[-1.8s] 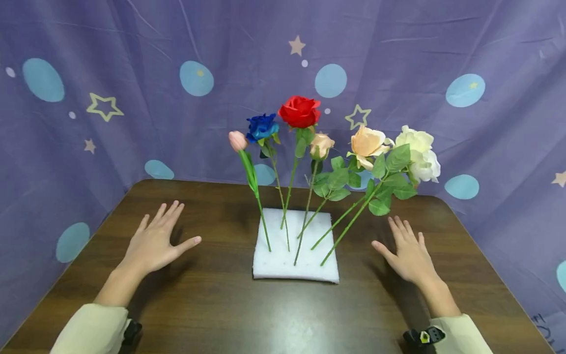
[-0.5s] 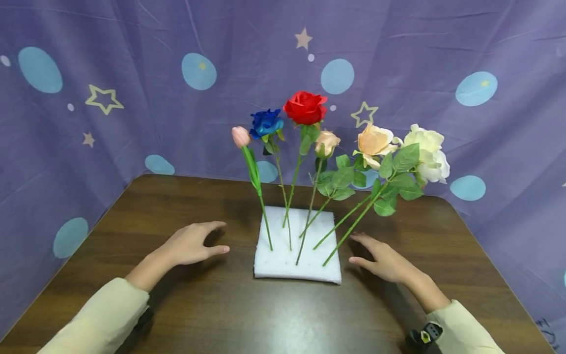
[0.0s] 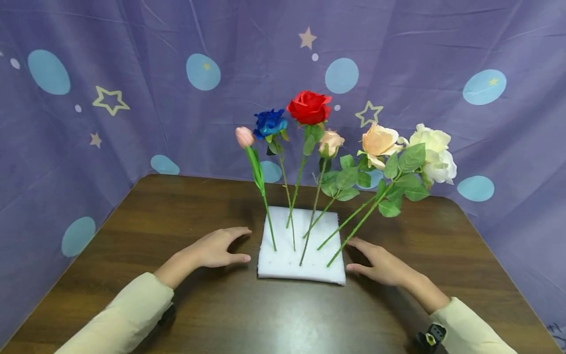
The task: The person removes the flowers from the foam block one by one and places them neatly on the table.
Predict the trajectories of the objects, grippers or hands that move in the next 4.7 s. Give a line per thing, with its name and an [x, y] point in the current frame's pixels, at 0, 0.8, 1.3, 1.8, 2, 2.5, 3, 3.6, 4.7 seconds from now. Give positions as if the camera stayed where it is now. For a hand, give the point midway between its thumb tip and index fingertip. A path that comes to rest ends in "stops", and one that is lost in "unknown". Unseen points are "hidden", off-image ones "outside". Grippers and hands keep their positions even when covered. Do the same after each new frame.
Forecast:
left hand: [243, 244] [264, 249] [266, 249] [266, 250] [266, 250] [266, 250] [268, 250] [270, 249] [268, 227]
right hand: [339, 253] [328, 253] [325, 253] [324, 255] stops

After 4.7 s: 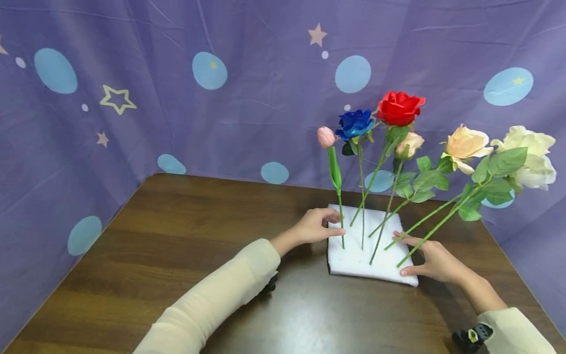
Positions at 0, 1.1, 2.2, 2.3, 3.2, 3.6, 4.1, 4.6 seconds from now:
pink tulip: [337, 181] [337, 183] [337, 183] [338, 183] [303, 180] [278, 187] [258, 200] [240, 209]
left hand: [338, 225] [337, 214] [336, 213] [336, 212] [306, 207] [281, 211] [256, 220] [235, 226]

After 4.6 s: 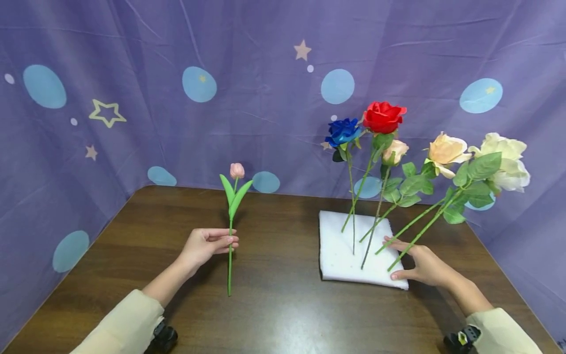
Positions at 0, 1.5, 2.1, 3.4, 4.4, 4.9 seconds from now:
pink tulip: [232, 218] [183, 229] [174, 229] stops
left hand: [227, 236] [177, 242] [165, 239] [212, 208] [295, 217] [327, 208]

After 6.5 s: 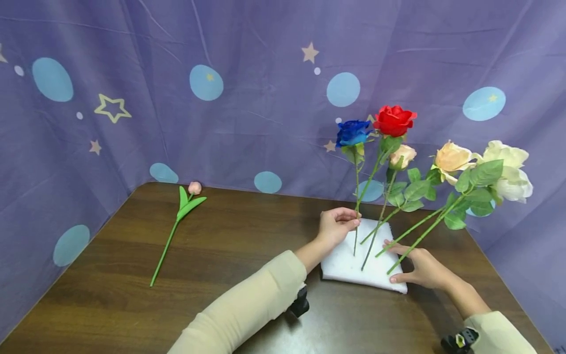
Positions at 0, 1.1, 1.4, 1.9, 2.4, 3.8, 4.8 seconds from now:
blue rose: [357, 177] [317, 175] [301, 176] [276, 188] [251, 198] [229, 221] [220, 219]
left hand: [354, 219] [315, 209] [295, 207] [265, 218] [240, 227] [214, 240] [203, 236]

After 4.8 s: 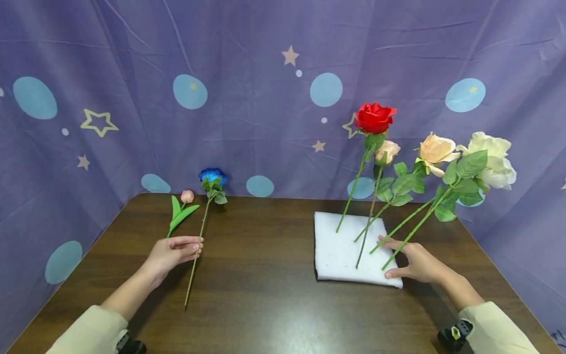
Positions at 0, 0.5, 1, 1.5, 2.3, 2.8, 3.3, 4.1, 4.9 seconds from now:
blue rose: [203, 226] [190, 230] [187, 234] [186, 235] [173, 238] stops
left hand: [195, 243] [186, 246] [180, 248] [174, 248] [171, 242] [198, 227] [238, 217] [290, 220] [342, 231]

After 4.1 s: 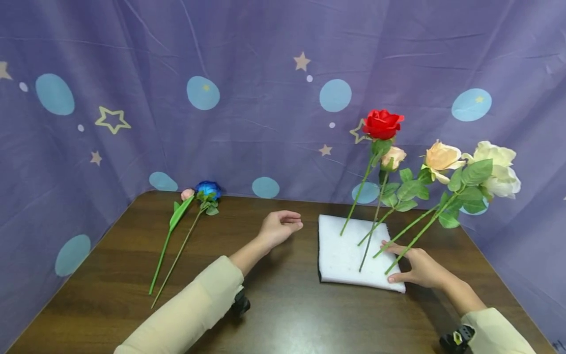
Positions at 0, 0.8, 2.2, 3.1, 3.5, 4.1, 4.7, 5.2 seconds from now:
small peach rosebud: [378, 201] [378, 201] [385, 206] [370, 202] [360, 208] [345, 211] [328, 215] [316, 218]
left hand: [296, 221] [347, 234] [370, 243] [353, 235] [348, 238] [335, 241] [321, 240] [310, 241]

